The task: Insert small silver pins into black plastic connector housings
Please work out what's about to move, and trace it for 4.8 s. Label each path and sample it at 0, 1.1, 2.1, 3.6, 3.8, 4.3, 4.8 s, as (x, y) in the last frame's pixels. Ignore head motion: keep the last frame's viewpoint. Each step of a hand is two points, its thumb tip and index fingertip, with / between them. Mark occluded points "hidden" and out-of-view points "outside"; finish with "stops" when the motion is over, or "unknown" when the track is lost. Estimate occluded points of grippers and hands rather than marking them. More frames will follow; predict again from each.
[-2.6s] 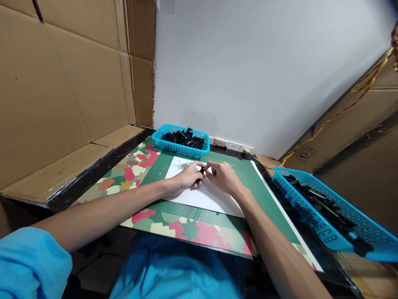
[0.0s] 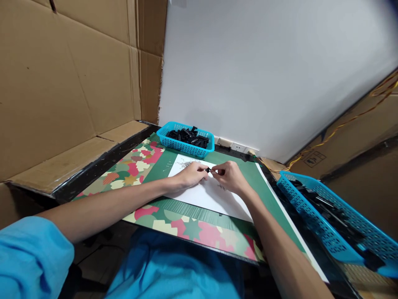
left hand: (209, 177)/(211, 179) (208, 174)/(206, 172) (208, 175)/(204, 171) (209, 173)/(203, 172) (208, 174)/(204, 174) (207, 173)/(207, 177) (209, 172)/(215, 174)
right hand: (215, 173)/(218, 180) (211, 166)/(212, 169) (212, 168)/(211, 171) (214, 160)/(217, 171) (214, 160)/(215, 167) (211, 173)/(211, 170) (213, 172)/(211, 169)

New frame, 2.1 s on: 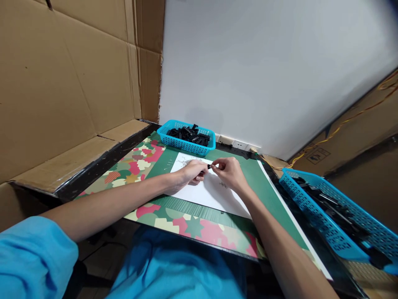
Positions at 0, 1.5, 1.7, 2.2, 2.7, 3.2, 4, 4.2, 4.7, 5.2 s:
left hand: (209, 173)/(205, 169) (210, 170)/(205, 170) (210, 171)/(206, 172) (209, 171)/(209, 175) (210, 169)/(216, 171) (210, 174)/(211, 172) stops
right hand: (213, 166)/(212, 169) (215, 158)/(218, 169) (216, 158)/(216, 165) (212, 170)/(212, 168) (215, 170)/(213, 167) (220, 158)/(217, 164) (214, 158)/(214, 166) (213, 160)/(213, 167) (211, 162)/(216, 167) (220, 160)/(218, 165)

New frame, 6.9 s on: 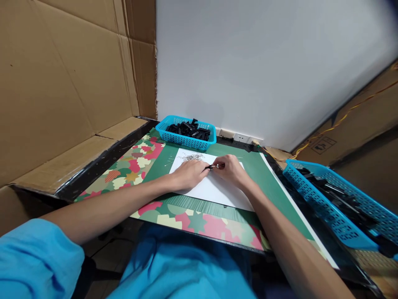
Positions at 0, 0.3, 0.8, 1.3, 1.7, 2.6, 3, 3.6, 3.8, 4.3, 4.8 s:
right hand: (217, 168)/(216, 170) (218, 168)/(216, 171) (217, 168)/(216, 171) (218, 169)/(218, 174) (219, 166)/(219, 171) (221, 150)/(216, 159) (216, 147)/(209, 156) (215, 165)/(217, 170) (217, 167)/(217, 172) (217, 168)/(218, 171) (218, 169)/(220, 172)

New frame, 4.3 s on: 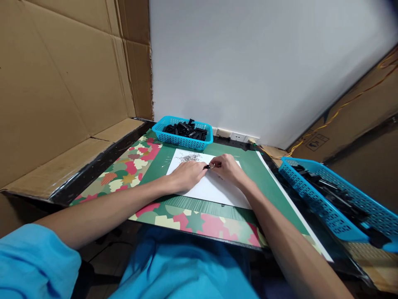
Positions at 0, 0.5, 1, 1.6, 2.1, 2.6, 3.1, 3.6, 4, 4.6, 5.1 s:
right hand: (215, 167)/(215, 171) (215, 168)/(217, 171) (215, 169)/(219, 174) (219, 155)/(216, 160) (210, 154)/(209, 160) (212, 156)/(210, 162) (209, 155)/(208, 161) (210, 152)/(210, 158) (210, 156)/(209, 161) (221, 154)/(218, 159) (219, 168)/(223, 175)

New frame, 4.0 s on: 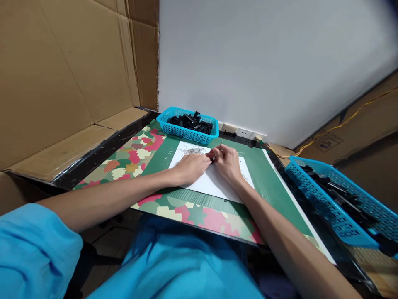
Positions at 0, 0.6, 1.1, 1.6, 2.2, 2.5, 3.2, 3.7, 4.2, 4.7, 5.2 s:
left hand: (210, 161)/(205, 167) (211, 166)/(208, 167) (210, 171)/(211, 163) (209, 170)/(211, 163) (209, 170)/(209, 167) (210, 169)/(210, 166) (211, 166)/(209, 168) (211, 165)/(207, 171) (210, 165)/(209, 170) (214, 167)/(213, 167) (211, 167)/(213, 163)
right hand: (215, 150)/(213, 155) (227, 149)/(223, 154) (223, 163)/(227, 170) (224, 166)/(230, 173) (227, 167)/(235, 170) (224, 160)/(226, 167) (218, 147)/(224, 148) (217, 150)/(222, 151) (217, 151)/(219, 152) (235, 147)/(233, 144) (223, 153)/(222, 160)

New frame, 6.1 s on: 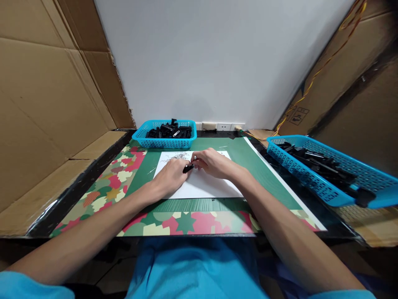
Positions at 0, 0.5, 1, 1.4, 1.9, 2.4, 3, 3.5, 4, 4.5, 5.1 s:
black plastic connector housing: (188, 169) (186, 166) (185, 167) (188, 167) (190, 155) (194, 153) (192, 152) (190, 152) (192, 158) (194, 155) (186, 151)
left hand: (194, 169)/(195, 172) (188, 169)/(194, 172) (190, 169)/(193, 172) (191, 168)/(195, 166) (192, 158)/(198, 147) (191, 161)/(201, 145) (190, 158)/(199, 145) (189, 157)/(195, 148) (192, 161)/(197, 156) (192, 159)/(196, 159) (185, 153)/(191, 147)
right hand: (197, 161)/(195, 167) (201, 165)/(198, 172) (199, 165)/(195, 171) (202, 157)/(196, 159) (199, 148)/(196, 150) (201, 146)/(199, 147) (200, 144)/(198, 147) (199, 150)/(198, 154) (200, 156)/(199, 161) (199, 158)/(198, 162) (199, 154)/(199, 156)

